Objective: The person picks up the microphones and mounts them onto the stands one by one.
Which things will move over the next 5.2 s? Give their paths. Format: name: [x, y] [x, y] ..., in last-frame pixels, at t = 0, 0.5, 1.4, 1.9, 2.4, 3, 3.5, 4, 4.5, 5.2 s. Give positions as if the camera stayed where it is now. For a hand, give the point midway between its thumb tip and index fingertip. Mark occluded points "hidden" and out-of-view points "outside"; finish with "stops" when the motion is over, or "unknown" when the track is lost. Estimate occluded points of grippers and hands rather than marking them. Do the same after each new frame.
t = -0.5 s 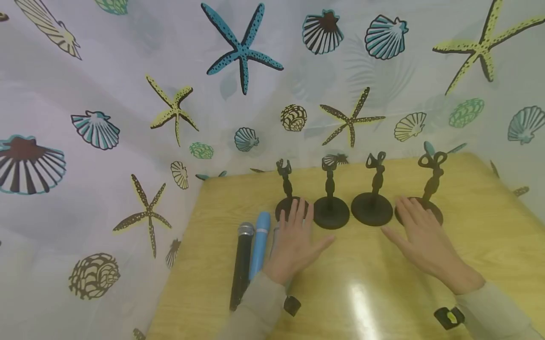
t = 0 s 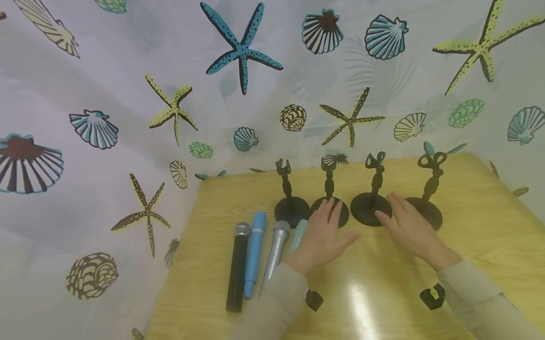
black microphone stand: [376, 189] [375, 188] [375, 192] [375, 199] [375, 210] [371, 222] [367, 230] [362, 230] [355, 234] [356, 240]
mint green microphone: [297, 238] [297, 238] [297, 238] [297, 238] [297, 238] [297, 238] [297, 238] [297, 238] [292, 255] [311, 239]
left hand: [347, 213] [364, 213] [361, 224] [360, 228] [358, 238] [353, 249] [350, 256] [339, 254] [296, 244] [310, 230]
right hand: [379, 202] [373, 201] [373, 214] [372, 223] [371, 234] [369, 247] [364, 251] [354, 249] [350, 254] [352, 261]

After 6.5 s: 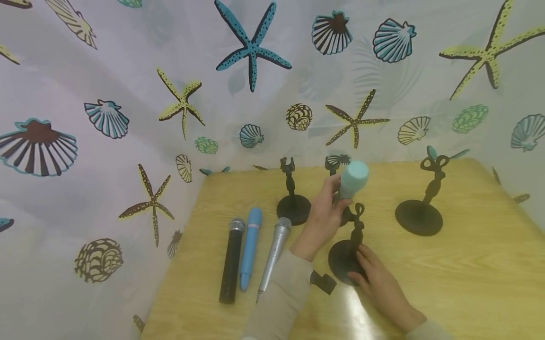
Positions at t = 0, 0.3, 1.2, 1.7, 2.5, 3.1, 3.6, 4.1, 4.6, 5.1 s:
mint green microphone: [347, 189] [356, 195] [357, 198] [358, 200] stops
left hand: [348, 187] [355, 192] [356, 201] [356, 207] [359, 206] [354, 225] [360, 230] stops

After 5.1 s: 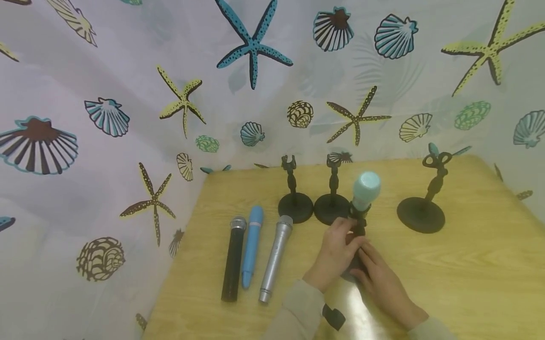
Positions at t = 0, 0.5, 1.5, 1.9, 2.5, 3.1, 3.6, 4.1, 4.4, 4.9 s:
mint green microphone: [363, 197] [363, 197] [363, 197] [360, 196] [363, 189] [365, 178] [367, 169] stops
right hand: [351, 254] [351, 253] [360, 220] [356, 221] [357, 217] [359, 211] [361, 202] stops

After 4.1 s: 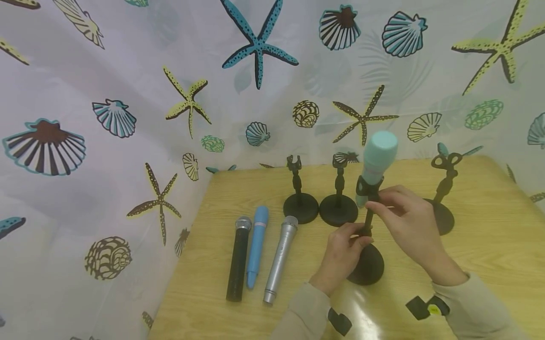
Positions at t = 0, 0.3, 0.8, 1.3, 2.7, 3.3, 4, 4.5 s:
right hand: [367, 204] [366, 202] [367, 203] [366, 204] [366, 203] [367, 203] [367, 205] [378, 231]

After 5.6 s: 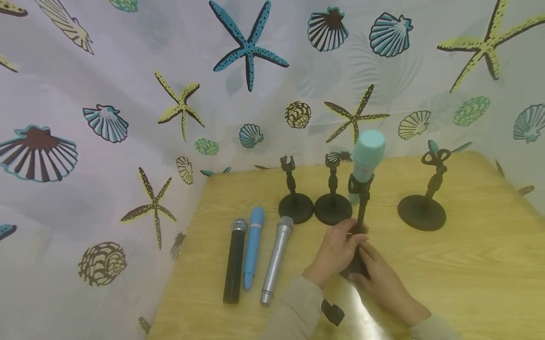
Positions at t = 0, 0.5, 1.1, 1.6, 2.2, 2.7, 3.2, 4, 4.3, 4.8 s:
black microphone stand: [359, 228] [360, 230] [360, 230] [360, 231] [360, 232] [364, 225] [366, 226] [376, 209] [378, 200] [381, 185]
mint green microphone: [364, 165] [367, 163] [366, 166] [368, 167] [367, 167] [372, 164] [377, 163] [389, 145] [391, 135] [394, 122]
left hand: [365, 229] [370, 198] [370, 191] [368, 196] [368, 198] [360, 232] [354, 256] [361, 242] [363, 233] [365, 218]
right hand: [351, 254] [351, 255] [352, 255] [352, 255] [351, 254] [355, 251] [363, 257] [371, 242] [372, 232] [376, 219]

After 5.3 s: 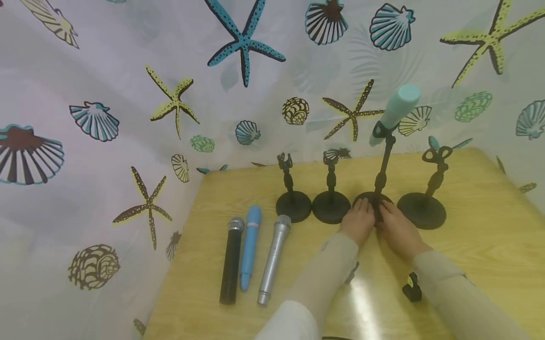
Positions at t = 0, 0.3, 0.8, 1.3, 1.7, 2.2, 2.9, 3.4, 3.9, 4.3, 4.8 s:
black microphone stand: [434, 184] [435, 184] [434, 185] [434, 191] [433, 202] [425, 213] [395, 227] [382, 229] [368, 232] [353, 234] [345, 235]
left hand: [367, 211] [377, 217] [414, 226] [409, 227] [407, 228] [402, 239] [379, 247] [369, 249] [355, 251] [344, 253] [319, 241]
right hand: [376, 212] [404, 215] [421, 209] [420, 218] [418, 228] [413, 240] [387, 246] [376, 247] [363, 249] [352, 251] [345, 253]

